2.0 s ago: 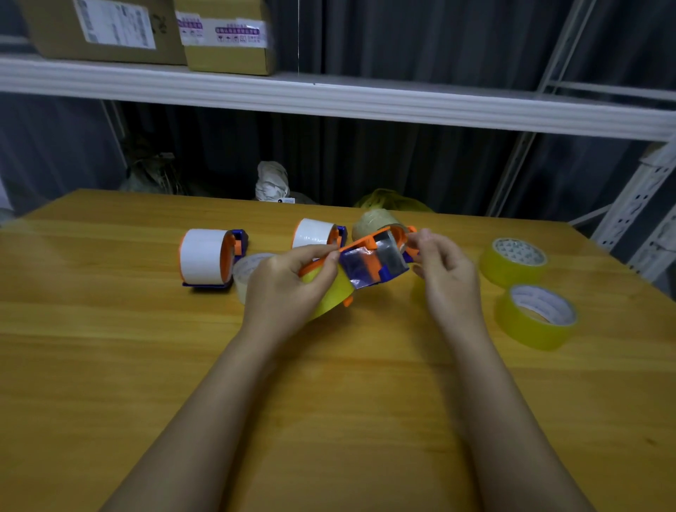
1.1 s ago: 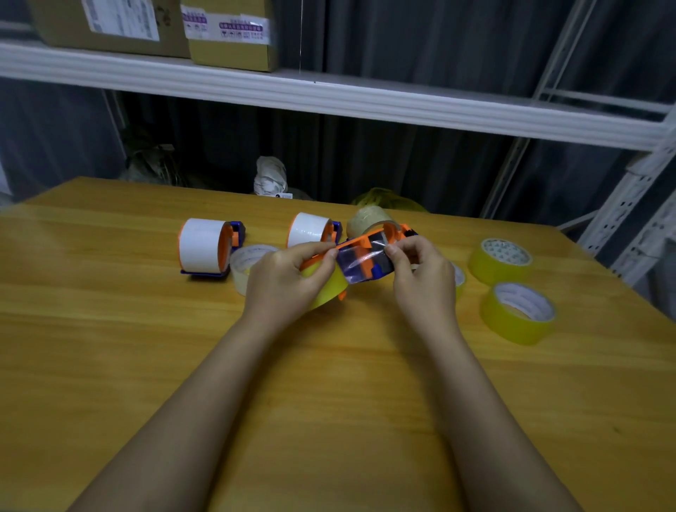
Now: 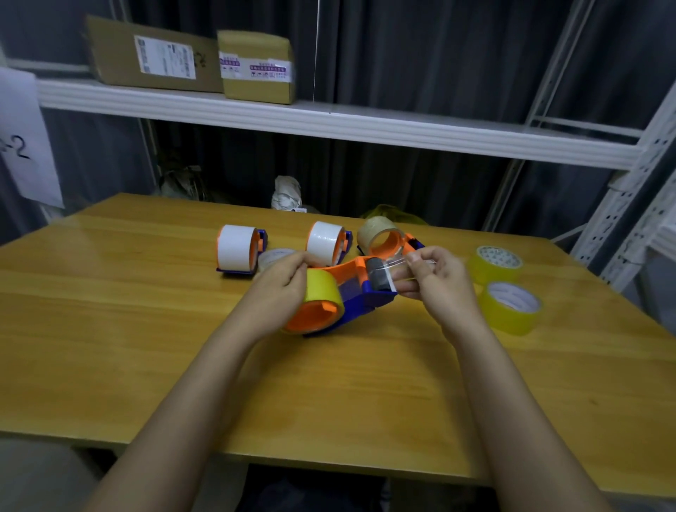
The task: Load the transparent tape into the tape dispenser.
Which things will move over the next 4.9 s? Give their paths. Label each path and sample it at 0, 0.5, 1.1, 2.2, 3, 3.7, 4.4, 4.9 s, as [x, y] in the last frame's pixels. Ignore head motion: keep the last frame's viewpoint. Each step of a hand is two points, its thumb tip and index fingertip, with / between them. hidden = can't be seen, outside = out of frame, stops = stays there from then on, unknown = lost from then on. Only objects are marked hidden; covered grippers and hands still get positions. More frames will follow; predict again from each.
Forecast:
orange and blue dispenser with yellowish tape: [337, 293] [341, 271] [336, 270] [333, 264] [340, 268] [342, 265] stops
left hand: [307, 260]/[327, 262] [336, 248]/[331, 243] [328, 248]/[328, 247] [318, 244]/[320, 239] [328, 250]/[330, 245] [325, 247]/[327, 241] stops
right hand: [412, 250]/[402, 257] [406, 245]/[399, 250] [400, 254]/[395, 258] [390, 255]/[386, 255] [393, 259]/[389, 259] [393, 257]/[387, 253] [392, 255]/[386, 250] [395, 250]/[402, 246]

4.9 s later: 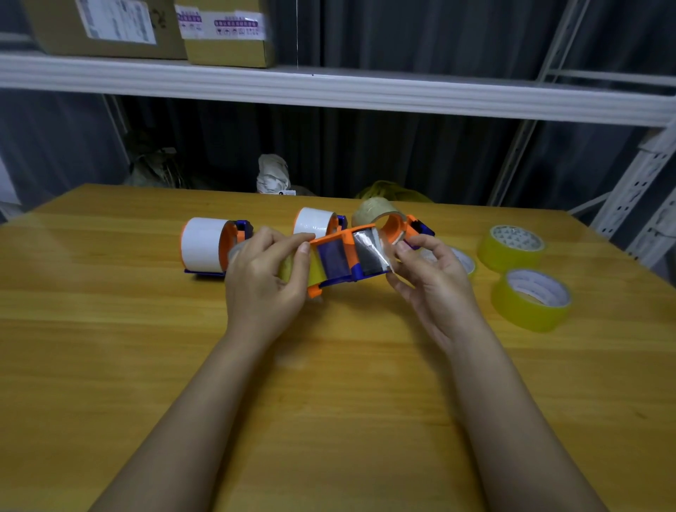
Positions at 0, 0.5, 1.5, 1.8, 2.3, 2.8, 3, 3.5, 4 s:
left hand: [304, 242]/[309, 230] [305, 242]/[310, 231] [300, 250]/[321, 229] [297, 246]/[316, 230] [294, 247]/[313, 230] [294, 248]/[310, 230] [288, 245]/[310, 229] stops
right hand: [396, 243]/[405, 237] [394, 243]/[381, 249] [421, 247]/[413, 247] [421, 250]/[438, 232] [399, 246]/[389, 251] [397, 251]/[392, 250] [404, 246]/[398, 243] [396, 238]/[388, 234] [396, 234]/[387, 231]

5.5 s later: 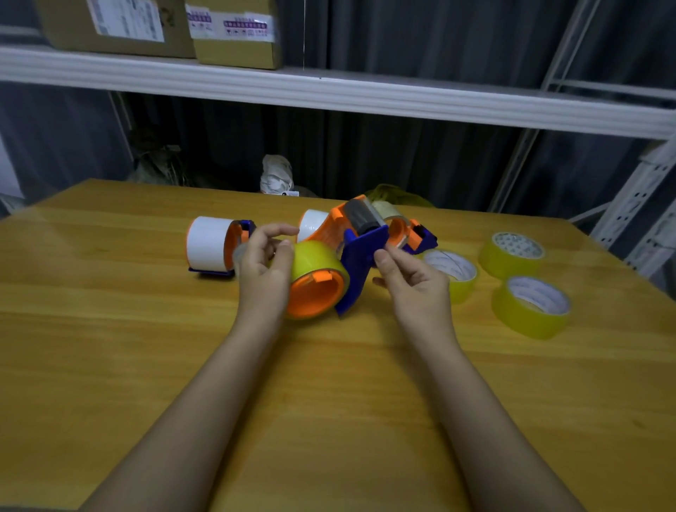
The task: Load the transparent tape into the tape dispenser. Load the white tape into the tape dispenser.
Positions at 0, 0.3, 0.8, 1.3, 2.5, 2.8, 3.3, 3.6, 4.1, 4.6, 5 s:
orange and blue dispenser with yellowish tape: [335, 262] [347, 257] [356, 237] [228, 171] [170, 229] stops
orange and blue tape dispenser: [221, 246] [221, 246] [221, 246] [221, 246] [221, 246] [203, 242] [257, 180] [298, 164] [349, 252] [344, 305] [355, 305]
white tape roll: [212, 244] [212, 244] [212, 244] [212, 244] [212, 244] [196, 238] [254, 161] [291, 142] [342, 230] [339, 289] [344, 297]
left hand: [288, 237]/[298, 226] [307, 233]/[311, 227] [307, 221]/[325, 214] [173, 140]/[177, 122] [192, 186]/[192, 215] [192, 205]/[192, 220] [242, 123]/[254, 145] [264, 97]/[285, 119] [339, 163]/[340, 186] [363, 242]/[347, 243] [337, 284]/[333, 238]
right hand: [376, 253]/[376, 237] [356, 273]/[365, 237] [363, 251]/[361, 239] [217, 180]/[219, 188] [223, 189]/[229, 203] [214, 200]/[216, 214] [251, 131]/[269, 118] [265, 132]/[310, 103] [370, 213]/[347, 173] [367, 271]/[350, 247] [356, 291]/[345, 259]

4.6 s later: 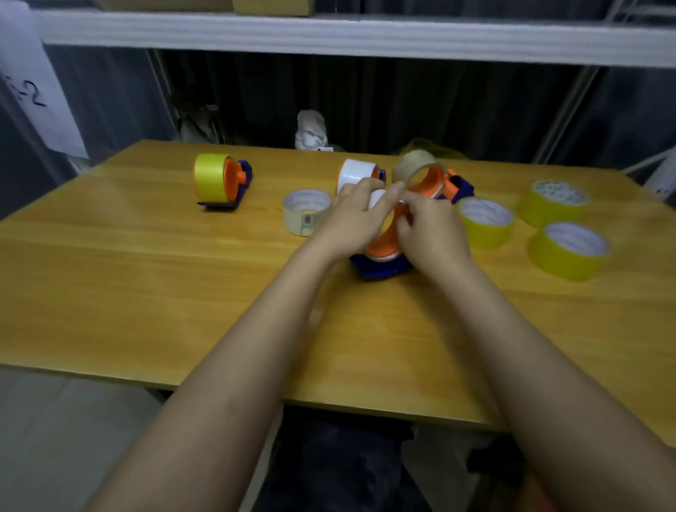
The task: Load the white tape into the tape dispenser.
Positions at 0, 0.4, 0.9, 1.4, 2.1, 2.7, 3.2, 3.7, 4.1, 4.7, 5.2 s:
orange and blue tape dispenser: [386, 243] [396, 243] [404, 247] [400, 246] [409, 252] [402, 256] [401, 256] [405, 242] [389, 240] [394, 233] [392, 240]
white tape roll: [382, 226] [387, 234] [382, 235] [383, 230] [399, 221] [393, 224] [393, 223] [391, 210] [378, 206] [381, 208] [378, 215]
left hand: [406, 181]/[389, 186] [379, 224]/[375, 183] [358, 238]/[384, 188] [361, 223]/[373, 185] [397, 232]/[388, 183] [388, 235]/[383, 192] [394, 233]/[387, 188] [375, 203]/[382, 194] [356, 191]/[365, 184] [362, 205]/[358, 168] [355, 221]/[358, 177]
right hand: [408, 211]/[392, 191] [398, 230]/[387, 201] [393, 247]/[387, 191] [385, 245]/[392, 200] [408, 212]/[392, 213] [402, 228]/[383, 223] [403, 227]/[388, 219] [417, 208]/[405, 192] [387, 223]/[400, 179] [400, 228]/[403, 185] [390, 235]/[403, 190]

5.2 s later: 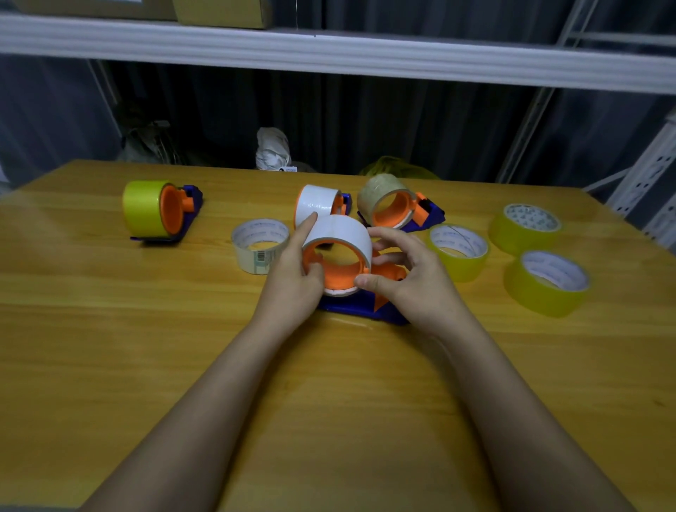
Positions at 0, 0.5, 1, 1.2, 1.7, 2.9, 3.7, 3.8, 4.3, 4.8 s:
orange and blue tape dispenser: [355, 281] [354, 279] [354, 268] [356, 274] [354, 278] [353, 222] stops
white tape roll: [337, 254] [336, 255] [342, 253] [346, 263] [341, 280] [355, 263] [354, 265] [352, 265] [356, 269] [348, 269]
left hand: [313, 259]/[314, 208] [319, 244]/[315, 208] [330, 237]/[327, 224] [353, 229]/[332, 231] [337, 247]/[355, 252] [348, 248]/[361, 239] [345, 247]/[364, 241] [340, 249]/[364, 240] [342, 250]/[366, 238] [338, 237]/[361, 239]
right hand: [352, 277]/[366, 224] [352, 274]/[361, 224] [372, 252]/[369, 225] [379, 250]/[374, 233] [369, 245]/[374, 272] [370, 249]/[353, 251] [374, 260]/[360, 257] [372, 260]/[354, 256] [370, 257]/[355, 252] [368, 254]/[354, 225]

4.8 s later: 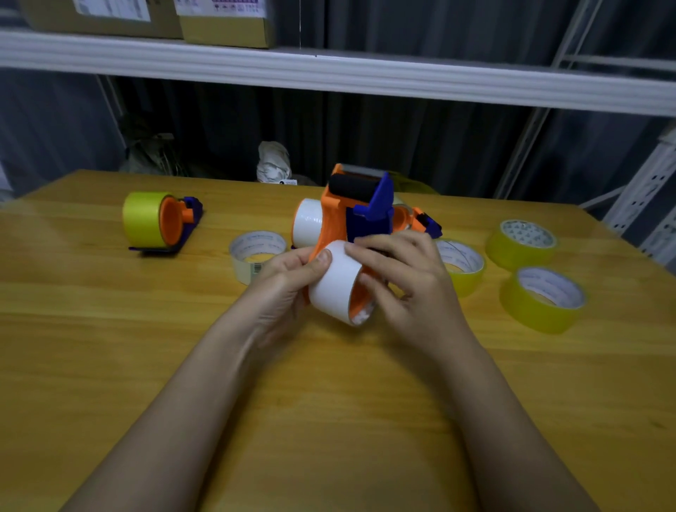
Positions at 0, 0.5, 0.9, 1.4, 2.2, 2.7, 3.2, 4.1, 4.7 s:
orange and blue tape dispenser: [352, 235] [366, 254] [354, 264] [334, 248] [319, 243] [323, 248] [331, 253] [335, 242] [343, 231]
white tape roll: [343, 283] [348, 284] [355, 301] [346, 281] [414, 246] [400, 275] [392, 270] hidden hidden
yellowish transparent tape roll: [456, 266] [456, 266] [456, 266] [456, 266] [456, 266] [456, 266] [450, 264] [358, 243] [357, 269]
left hand: [333, 252]/[356, 253] [327, 247]/[352, 253] [340, 256]/[356, 260] [321, 238]/[335, 244] [278, 220]/[296, 231] [287, 222]/[303, 234] [297, 226]/[316, 236] [313, 232]/[337, 234] [305, 230]/[330, 240]
right hand: [363, 268]/[349, 240] [382, 263]/[370, 241] [380, 274]/[369, 267] [317, 315]/[345, 232] [382, 248]/[444, 194] [373, 285]/[412, 216] [444, 264]/[449, 230] [361, 260]/[384, 240] [332, 306]/[374, 226]

